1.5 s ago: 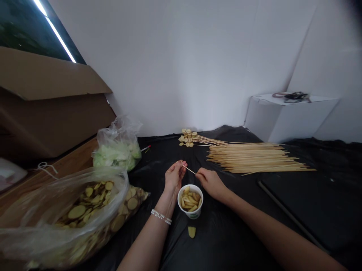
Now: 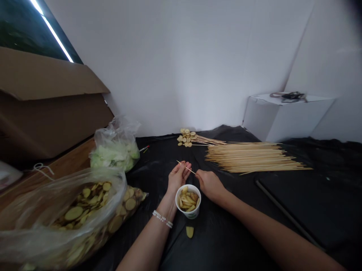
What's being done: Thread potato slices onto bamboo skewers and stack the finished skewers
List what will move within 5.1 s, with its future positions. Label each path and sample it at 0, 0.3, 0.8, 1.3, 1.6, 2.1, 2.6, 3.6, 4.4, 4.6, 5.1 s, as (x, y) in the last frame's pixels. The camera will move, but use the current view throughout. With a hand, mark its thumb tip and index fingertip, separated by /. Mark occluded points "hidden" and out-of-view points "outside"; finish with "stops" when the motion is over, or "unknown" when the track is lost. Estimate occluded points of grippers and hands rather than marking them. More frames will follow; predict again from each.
bamboo skewer: (194, 172) (195, 172) (194, 171) (199, 163) (198, 165) (197, 166) (197, 167) (196, 167) (192, 172) stops
small half-round potato slice: (186, 167) (187, 167) (188, 167) (192, 158) (191, 160) (189, 161) (189, 161) (188, 162) (183, 168) stops
left hand: (183, 164)/(184, 163) (185, 163)/(185, 163) (189, 165)/(188, 164) (188, 171)/(187, 168) (194, 200)/(201, 199) (192, 205)/(197, 200) (195, 197)/(198, 198) (175, 162)/(175, 158) (169, 160)/(167, 156) stops
right hand: (197, 176)/(197, 180) (198, 175)/(198, 179) (197, 173)/(196, 176) (202, 167)/(202, 171) (201, 168)/(201, 172) (200, 169)/(200, 172) (200, 169)/(200, 173) (199, 170)/(198, 174) (196, 174)/(194, 177) stops

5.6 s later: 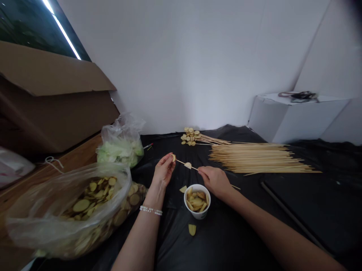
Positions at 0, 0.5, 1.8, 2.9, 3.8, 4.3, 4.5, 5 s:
round potato slice: (174, 157) (175, 158) (177, 159) (180, 159) (182, 159) (186, 161) (186, 161) (183, 159)
left hand: (173, 157)/(171, 154) (175, 158)/(173, 153) (178, 159)/(179, 158) (183, 158)/(182, 160) (185, 159)/(184, 161) (189, 161)/(188, 162) stops

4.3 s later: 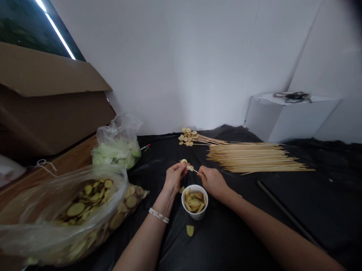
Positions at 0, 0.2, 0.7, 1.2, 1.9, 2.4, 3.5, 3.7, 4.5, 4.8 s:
bamboo skewer: (197, 172) (198, 171) (195, 170) (196, 170) (194, 172) (193, 171) (191, 175) (190, 175) (199, 164) (199, 166)
small half-round potato slice: (191, 168) (191, 167) (188, 165) (189, 165) (188, 166) (187, 167) (186, 171) (186, 171) (195, 159) (194, 161)
round potato slice: (184, 162) (184, 162) (181, 159) (182, 159) (182, 160) (180, 160) (180, 166) (180, 166) (191, 154) (190, 156)
left hand: (186, 162)/(186, 163) (187, 162)/(187, 163) (185, 161)/(185, 162) (190, 164)/(190, 164) (187, 163)/(189, 162) (187, 163)/(189, 162) (178, 159)/(181, 160) (178, 160)/(181, 161) (187, 162)/(184, 161) (196, 173)/(192, 173)
right hand: (200, 173)/(200, 176) (200, 172)/(200, 175) (198, 172)/(198, 175) (198, 172)/(197, 176) (196, 174)/(194, 179) (196, 173)/(192, 178) (193, 177)/(193, 183) (194, 177)/(191, 183) (201, 167)/(197, 171) (201, 168)/(197, 172)

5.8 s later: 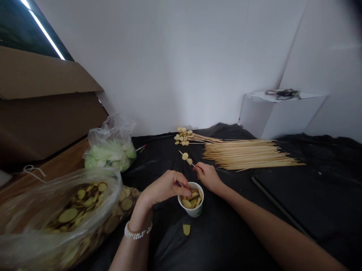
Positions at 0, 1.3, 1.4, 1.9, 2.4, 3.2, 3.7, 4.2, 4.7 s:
bamboo skewer: (193, 165) (188, 169) (187, 171) stops
small half-round potato slice: (189, 161) (184, 166) (183, 167) stops
round potato slice: (185, 156) (177, 161) (176, 163) (175, 165) (175, 165) (177, 165) stops
wedge-shaped potato slice: (186, 190) (165, 157) (165, 158) (166, 158) (166, 159) (170, 159) (172, 160) stops
left hand: (192, 195)/(191, 195) (164, 159)/(164, 157) (164, 159)/(164, 157) (163, 160)/(164, 158) (164, 160)/(164, 158) (169, 161)/(170, 159) (171, 162)/(173, 160) (171, 160)/(174, 158) (173, 160)/(176, 159)
right hand: (196, 168)/(193, 172) (191, 171)/(189, 175) (190, 173)/(188, 177) (189, 175)/(188, 180) stops

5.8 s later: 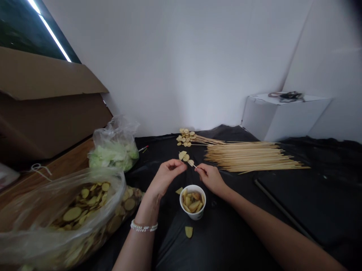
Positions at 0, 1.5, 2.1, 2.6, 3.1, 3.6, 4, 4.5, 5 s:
bamboo skewer: (195, 166) (195, 168) (195, 168) (195, 167) (188, 174) stops
small half-round potato slice: (191, 163) (190, 164) (190, 164) (191, 163) (183, 171) stops
round potato slice: (186, 157) (185, 159) (185, 159) (186, 158) (177, 167) stops
wedge-shaped potato slice: (182, 155) (181, 157) (181, 157) (182, 155) (172, 165) stops
round potato slice: hidden hidden (189, 193) (169, 158) (165, 160) (166, 160) stops
left hand: (186, 167)/(183, 168) (197, 194)/(198, 191) (198, 201)/(200, 199) (171, 161)/(171, 158) (165, 160)/(167, 158) (167, 160)/(168, 158) (169, 160)/(169, 159) (171, 161)/(171, 161) (172, 161)/(173, 159)
right hand: (198, 169)/(195, 172) (197, 170)/(194, 174) (197, 171)/(194, 174) (198, 169)/(194, 172) (191, 176)/(188, 178) stops

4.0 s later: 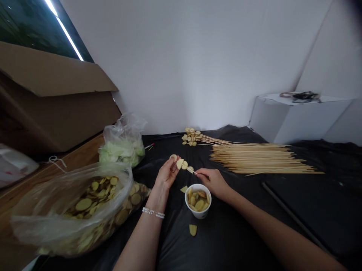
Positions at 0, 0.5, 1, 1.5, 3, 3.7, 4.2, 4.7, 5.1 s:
bamboo skewer: (195, 172) (196, 173) (196, 172) (197, 170) (204, 138) (206, 137) (209, 138) stops
small half-round potato slice: (191, 169) (191, 169) (191, 169) (191, 167) (197, 139) (197, 138) hidden hidden hidden
round potato slice: (184, 165) (186, 165) (186, 165) (186, 163) (192, 138) (193, 137) hidden hidden hidden
wedge-shaped potato slice: (180, 163) (181, 163) (180, 163) (182, 160) (189, 137) (188, 137) hidden hidden hidden
round potato slice: (173, 158) (176, 159) (175, 159) (177, 156) (183, 134) stops
left hand: (174, 158)/(175, 157) (177, 159)/(176, 159) (177, 159)/(178, 157) (182, 158)/(183, 157) (200, 171)/(199, 171) (200, 172)/(200, 171) (186, 159)/(191, 167) (183, 159)/(189, 170) (183, 159)/(190, 169)
right hand: (198, 175)/(193, 177) (199, 175)/(194, 178) (199, 175)/(194, 179) (199, 173)/(194, 174) (203, 139)/(201, 140) (206, 137)/(206, 138) (239, 150)/(236, 152) (237, 157)/(236, 159) (227, 154)/(223, 152)

